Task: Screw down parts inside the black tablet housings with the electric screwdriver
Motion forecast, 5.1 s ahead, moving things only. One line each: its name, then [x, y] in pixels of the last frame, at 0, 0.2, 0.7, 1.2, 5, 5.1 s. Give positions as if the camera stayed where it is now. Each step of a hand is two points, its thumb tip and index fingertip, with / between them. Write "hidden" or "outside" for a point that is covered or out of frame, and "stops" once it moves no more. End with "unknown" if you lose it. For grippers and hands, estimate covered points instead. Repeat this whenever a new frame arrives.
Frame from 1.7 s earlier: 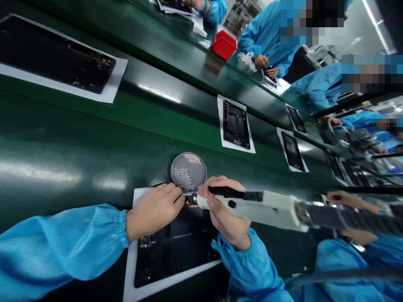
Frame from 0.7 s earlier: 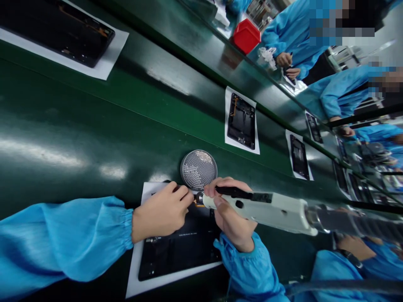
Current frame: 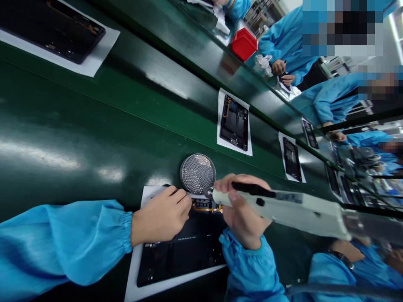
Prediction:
white electric screwdriver: [286, 210] [271, 173] [254, 165] [285, 185] outside outside
black tablet housing on white sheet: [181, 243] [182, 242] [181, 240] [183, 242] [95, 48] [95, 48]
black tablet housing on white sheet: [234, 122] [234, 122] [234, 122] [234, 122] [249, 285] [213, 274]
left hand: [190, 213]/[188, 206] [190, 213]/[190, 204] [191, 218]/[190, 205] [189, 214]/[187, 206] [189, 205]/[193, 193] [167, 208]/[176, 205]
right hand: [227, 189]/[236, 180] [227, 163]/[237, 156] [216, 159]/[223, 152] [229, 171]/[239, 161] [349, 200]/[366, 205] [344, 194]/[365, 199]

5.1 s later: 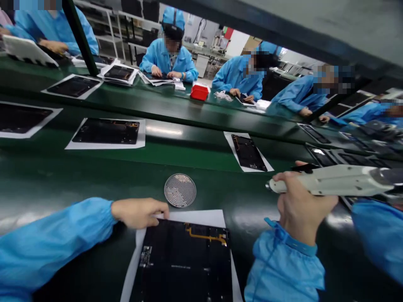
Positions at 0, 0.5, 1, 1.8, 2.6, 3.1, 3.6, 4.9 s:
white electric screwdriver: [327, 180] [204, 170] [199, 170] [217, 172] [220, 209] [217, 210] hidden [203, 171]
black tablet housing on white sheet: [184, 264] [164, 253] [162, 252] [167, 243] [166, 255] [164, 252] [162, 249] [158, 245]
left hand: [157, 227]/[165, 224] [158, 229]/[165, 231] [155, 242]/[159, 236] [160, 225]/[165, 225] [180, 223]/[179, 225] [180, 236]/[176, 234] [179, 234]/[176, 236] [181, 237]/[182, 226]
right hand: [283, 172]/[298, 171] [183, 173]/[188, 166] [179, 173]/[183, 168] [192, 173]/[195, 165] [191, 207]/[195, 197] [189, 208]/[193, 200] unknown

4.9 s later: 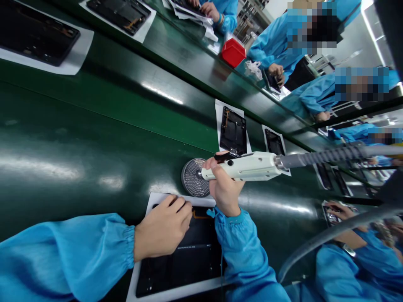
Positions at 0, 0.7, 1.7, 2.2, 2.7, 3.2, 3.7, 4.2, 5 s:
white electric screwdriver: [242, 167] [260, 221] hidden hidden [354, 211] [322, 190] [338, 195] outside [259, 170]
black tablet housing on white sheet: [181, 249] [181, 250] [181, 249] [179, 228] [120, 86] [102, 73] stops
black tablet housing on white sheet: [233, 131] [233, 131] [233, 131] [233, 131] [233, 131] [233, 131] [238, 120] [388, 241] [187, 252]
left hand: [190, 225]/[190, 212] [189, 221]/[184, 217] [186, 216]/[184, 213] [169, 200]/[179, 200] [180, 116]/[174, 112] [183, 136]/[179, 133] [184, 104]/[179, 102] [224, 162]/[220, 154] [177, 207]/[178, 211]
right hand: [212, 162]/[219, 154] [213, 208]/[219, 198] unknown

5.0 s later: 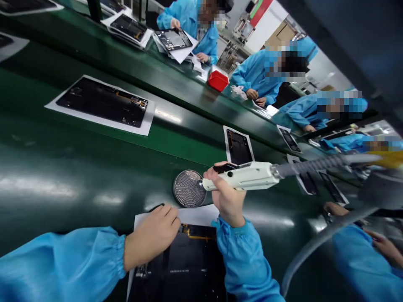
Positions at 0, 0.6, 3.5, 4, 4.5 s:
white electric screwdriver: [242, 177] [236, 177] [273, 215] [296, 205] [266, 185]
black tablet housing on white sheet: [179, 266] [186, 247] [228, 244] [233, 242] [233, 242]
left hand: [172, 222]/[174, 227] [175, 225]/[177, 225] [216, 227]/[216, 217] [220, 227]/[221, 216] [223, 227]/[222, 217]
right hand: [212, 174]/[218, 167] [208, 175]/[211, 170] [239, 207]/[241, 203] [256, 196]/[263, 190] [240, 183]/[244, 175]

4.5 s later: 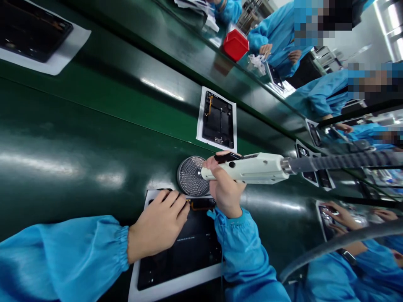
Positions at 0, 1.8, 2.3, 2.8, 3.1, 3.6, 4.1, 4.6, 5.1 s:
white electric screwdriver: [246, 169] [241, 210] [293, 205] [340, 200] [297, 175] [340, 205] outside [245, 169] [237, 168]
black tablet housing on white sheet: [181, 242] [174, 250] [208, 288] [108, 34] [50, 36] stops
black tablet housing on white sheet: [218, 120] [218, 120] [218, 120] [218, 120] [218, 120] [200, 102] [204, 258] [175, 252] [175, 255]
left hand: [186, 216]/[189, 203] [179, 209]/[183, 202] [160, 195]/[170, 194] [143, 102]/[140, 95] [155, 121]/[153, 115] [191, 102]/[184, 100] [175, 210]/[196, 201] [154, 208]/[167, 210] [174, 217]/[172, 220]
right hand: [211, 164]/[218, 153] [199, 198]/[205, 193] unknown

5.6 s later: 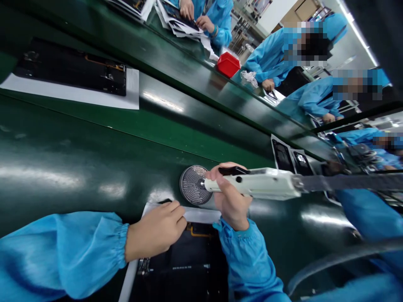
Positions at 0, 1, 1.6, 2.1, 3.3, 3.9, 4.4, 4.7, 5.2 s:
white electric screwdriver: [255, 183] [261, 244] [254, 239] [261, 243] [251, 195] [251, 239] [244, 243] [246, 248] [286, 181]
left hand: [173, 225]/[176, 228] [186, 229]/[182, 228] [184, 229]/[180, 229] [185, 232]/[186, 225] [186, 237]/[188, 227] [185, 231]/[179, 230] [185, 232]/[178, 233] [185, 232]/[178, 232] [175, 217]/[176, 219]
right hand: [217, 174]/[222, 166] [215, 226]/[218, 214] [211, 223]/[214, 214] [219, 220]/[224, 212] [222, 186]/[227, 183] [208, 224]/[210, 214] [202, 226]/[205, 219] [199, 228]/[203, 222] [260, 172]/[268, 171]

